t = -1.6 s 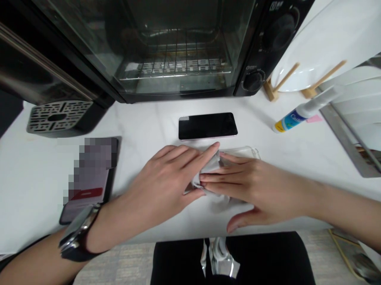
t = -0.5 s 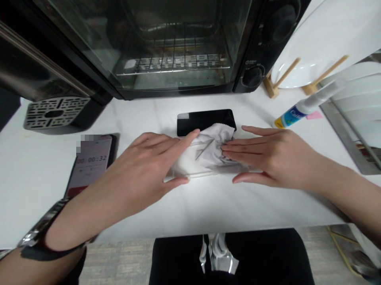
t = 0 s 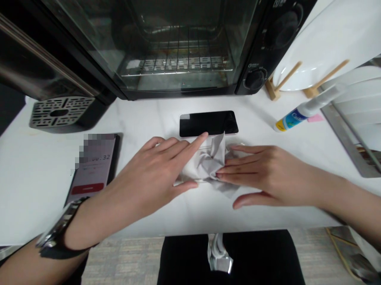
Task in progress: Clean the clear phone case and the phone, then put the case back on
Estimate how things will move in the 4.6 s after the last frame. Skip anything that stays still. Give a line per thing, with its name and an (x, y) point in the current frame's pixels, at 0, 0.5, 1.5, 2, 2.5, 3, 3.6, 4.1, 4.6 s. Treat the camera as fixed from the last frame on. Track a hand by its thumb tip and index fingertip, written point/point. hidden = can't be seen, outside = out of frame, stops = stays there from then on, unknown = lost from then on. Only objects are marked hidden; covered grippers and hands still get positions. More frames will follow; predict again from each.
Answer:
light grey cleaning cloth: (213, 162) (208, 171) (227, 156) (214, 166) (202, 174) (214, 159) (230, 154) (202, 176) (210, 160)
clear phone case: (205, 165) (228, 161) (204, 166) (209, 167) (225, 162) (209, 172) (208, 160) (226, 164) (207, 171)
left hand: (194, 177)/(206, 135) (199, 183)/(224, 146) (192, 185)/(205, 142) (192, 183)/(203, 138) (197, 188)/(215, 144) (199, 184)/(210, 137) (194, 180)/(203, 134) (198, 190)/(218, 146) (201, 184)/(212, 138)
right hand: (235, 203)/(219, 177) (222, 224)/(202, 184) (243, 183)/(228, 167) (236, 200)/(220, 186) (218, 225)/(195, 178) (228, 190)/(215, 159) (243, 186)/(228, 166) (226, 233)/(199, 189) (225, 195)/(212, 160)

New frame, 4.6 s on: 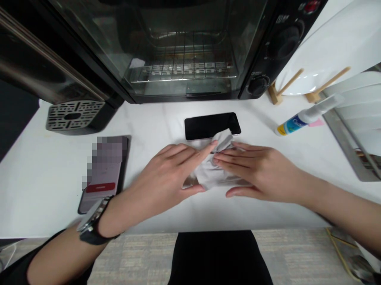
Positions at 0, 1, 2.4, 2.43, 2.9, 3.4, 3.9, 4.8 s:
light grey cleaning cloth: (213, 162) (211, 173) (221, 153) (221, 153) (211, 173) (218, 155) (213, 167) (216, 159)
clear phone case: (211, 173) (232, 167) (210, 164) (210, 164) (224, 169) (210, 165) (215, 173) (213, 170)
left hand: (205, 185)/(216, 143) (213, 193)/(226, 152) (200, 177)/(209, 137) (200, 178)/(210, 137) (209, 190)/(221, 146) (199, 176)/(210, 138) (210, 189)/(219, 143) (204, 183)/(214, 140)
right hand: (227, 196)/(215, 163) (224, 221)/(204, 180) (235, 178)/(231, 156) (235, 178)/(231, 156) (230, 219)/(213, 190) (235, 183)/(228, 154) (228, 188)/(217, 170) (230, 193)/(217, 161)

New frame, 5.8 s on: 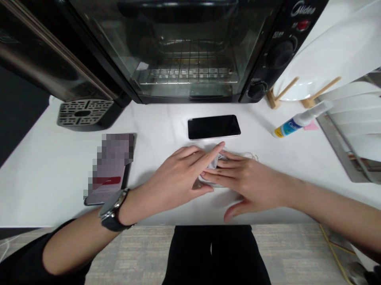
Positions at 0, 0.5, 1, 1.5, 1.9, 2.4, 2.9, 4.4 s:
light grey cleaning cloth: (213, 165) (223, 154) (225, 166) (209, 172) (221, 151) (214, 166) stops
clear phone case: (225, 166) (214, 165) (217, 168) (225, 167) (212, 162) (221, 163) (231, 163) (220, 163)
left hand: (212, 185)/(221, 143) (201, 178)/(212, 135) (208, 186)/(218, 141) (209, 189)/(222, 144) (198, 174)/(208, 135) (206, 180)/(215, 139) (214, 187)/(226, 147) (206, 182)/(215, 140)
right hand: (224, 219)/(202, 173) (242, 188)/(226, 159) (245, 200)/(228, 181) (231, 224)/(206, 189) (236, 182)/(223, 153) (234, 207)/(215, 180) (223, 219)/(203, 179) (231, 206)/(215, 184)

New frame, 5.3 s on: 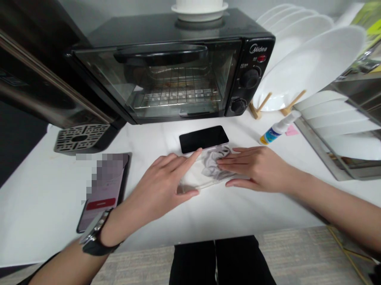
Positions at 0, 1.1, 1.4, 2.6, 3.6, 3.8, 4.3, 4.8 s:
light grey cleaning cloth: (215, 162) (206, 180) (210, 168) (191, 185) (201, 180) (197, 182) (189, 183) (222, 171)
clear phone case: (205, 173) (215, 175) (205, 176) hidden hidden hidden (223, 172) (206, 179)
left hand: (196, 189)/(200, 150) (203, 197)/(209, 156) (199, 191)/(205, 150) (192, 180)/(193, 192) (197, 183)/(197, 193) (194, 183)/(196, 193) (187, 181)/(188, 196) (195, 180)/(199, 189)
right hand: (227, 188)/(218, 169) (227, 217)/(208, 199) (228, 183)/(214, 181) (222, 185)/(204, 178) (222, 189)/(205, 182) (219, 193)/(202, 187) (205, 196)/(190, 190) (235, 183)/(217, 179)

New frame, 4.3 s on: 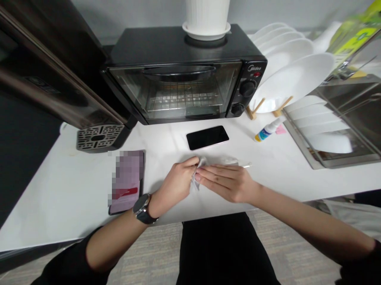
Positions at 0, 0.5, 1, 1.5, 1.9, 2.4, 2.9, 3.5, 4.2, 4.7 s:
light grey cleaning cloth: (199, 173) (225, 163) (236, 161) (215, 162) (196, 173) (221, 156) (236, 160) (237, 160) (235, 159) (227, 167)
clear phone case: (225, 164) (211, 170) (218, 167) (205, 171) (228, 162) (210, 171) (218, 171) (220, 173) (220, 171) (215, 176)
left hand: (195, 172)/(197, 183) (203, 171)/(206, 178) (206, 173)/(211, 173) (199, 170)/(201, 177) (196, 174)/(196, 185) (197, 171)/(206, 177) (201, 173)/(213, 174) (201, 175)/(214, 177) (205, 176)/(213, 178) (202, 176)/(209, 182)
right hand: (212, 182)/(201, 178) (235, 172)/(222, 169) (251, 164)/(240, 160) (228, 165)/(218, 163) (213, 180)/(200, 174) (235, 170)/(222, 166) (252, 167)/(239, 163) (257, 168)/(245, 163) (251, 167)/(240, 161) (244, 174)/(233, 171)

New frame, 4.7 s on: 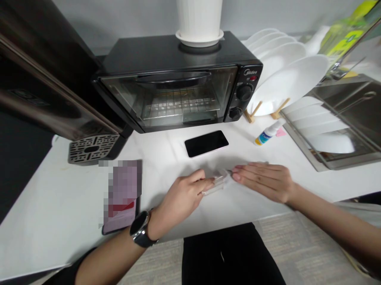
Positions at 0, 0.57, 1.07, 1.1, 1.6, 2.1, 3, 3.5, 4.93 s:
light grey cleaning cloth: (229, 174) (215, 181) (202, 182) (204, 182) (213, 179) (236, 172) (201, 181) (202, 179) (220, 176)
clear phone case: (217, 184) (208, 189) (233, 173) (233, 173) (227, 176) (221, 178) (222, 168) (227, 172) (211, 189)
left hand: (202, 185)/(210, 191) (202, 185)/(204, 196) (197, 187)/(200, 198) (197, 187)/(200, 198) (201, 185)/(205, 194) (206, 184)/(213, 190) (196, 183)/(200, 193) (201, 182)/(198, 195) (205, 185)/(206, 194)
right hand: (247, 181)/(235, 178) (237, 189)/(223, 186) (220, 201)/(205, 196) (223, 201)/(207, 196) (228, 190)/(215, 185) (251, 179)/(240, 175) (222, 194)/(208, 189) (214, 196)/(201, 190) (239, 187)/(225, 185)

